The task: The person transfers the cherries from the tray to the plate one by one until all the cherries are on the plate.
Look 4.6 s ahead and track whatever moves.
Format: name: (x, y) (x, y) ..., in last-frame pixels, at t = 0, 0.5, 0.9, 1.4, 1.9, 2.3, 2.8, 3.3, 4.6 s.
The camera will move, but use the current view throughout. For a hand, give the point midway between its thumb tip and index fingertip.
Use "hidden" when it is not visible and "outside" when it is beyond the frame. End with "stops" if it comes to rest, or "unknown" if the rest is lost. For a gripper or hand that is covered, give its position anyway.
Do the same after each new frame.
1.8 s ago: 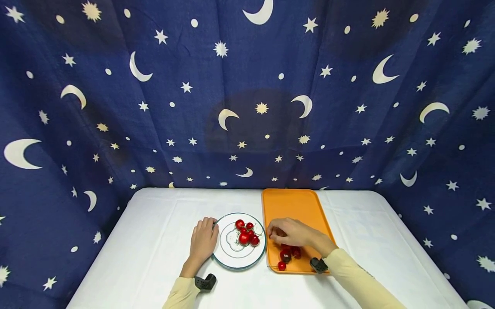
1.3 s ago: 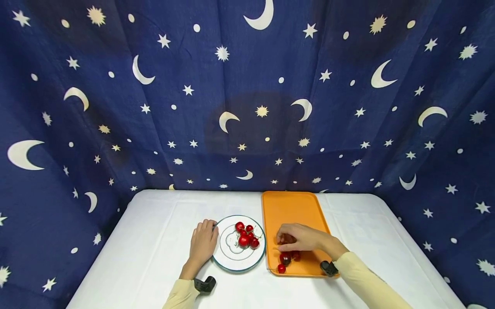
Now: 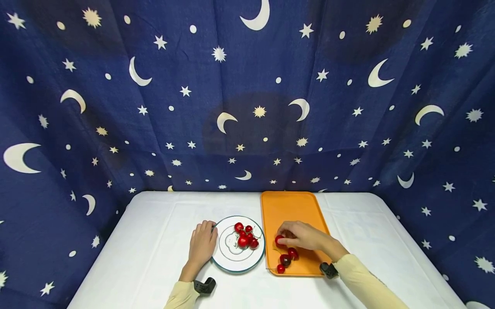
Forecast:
red cherry: (279, 240) (273, 232) (270, 231) (263, 227) (258, 231) stops
right hand: (286, 241) (279, 233) (276, 232) (271, 227) (266, 232) (266, 230) (274, 237) (284, 247) (295, 253)

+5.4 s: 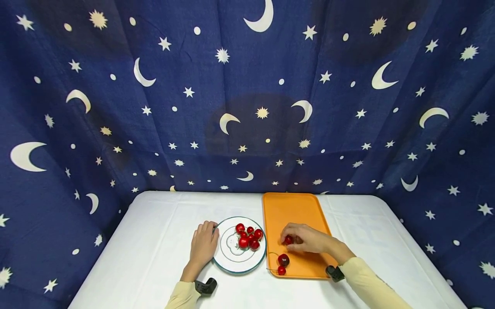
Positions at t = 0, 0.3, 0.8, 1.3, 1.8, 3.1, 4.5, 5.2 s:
deep red cherry: (288, 240) (286, 235) (278, 231) (267, 223) (262, 224) (255, 229) stops
right hand: (292, 246) (290, 240) (283, 234) (273, 225) (266, 226) (268, 226) (286, 262) (286, 261)

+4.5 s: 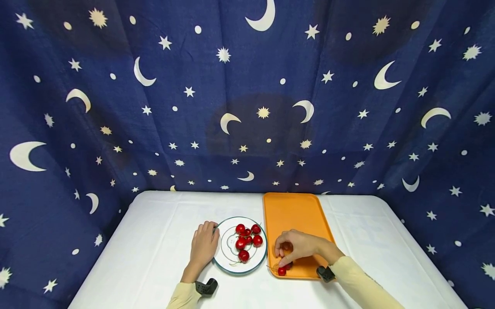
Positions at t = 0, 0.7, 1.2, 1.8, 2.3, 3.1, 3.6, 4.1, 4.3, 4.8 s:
dark red cherry: (288, 264) (288, 260) (288, 257) (285, 238) (280, 238) (271, 238) (265, 236) (259, 237) stops
right hand: (287, 262) (286, 261) (290, 263) (286, 245) (286, 235) (277, 232) (275, 232) (272, 235) (273, 236) (278, 254)

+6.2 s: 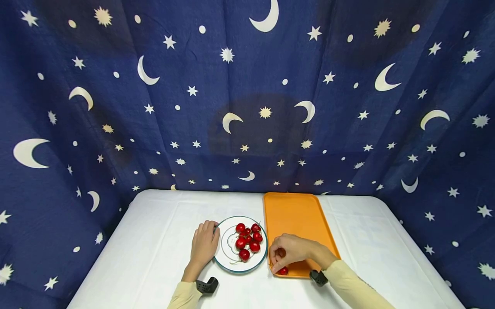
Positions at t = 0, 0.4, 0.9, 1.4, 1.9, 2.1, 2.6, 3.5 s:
small red cherry: (283, 270) (283, 270) (282, 263) (277, 245) (270, 237) (268, 235) (262, 233) (257, 234)
right hand: (282, 270) (282, 269) (282, 258) (281, 238) (278, 233) (277, 233) (276, 235) (274, 236)

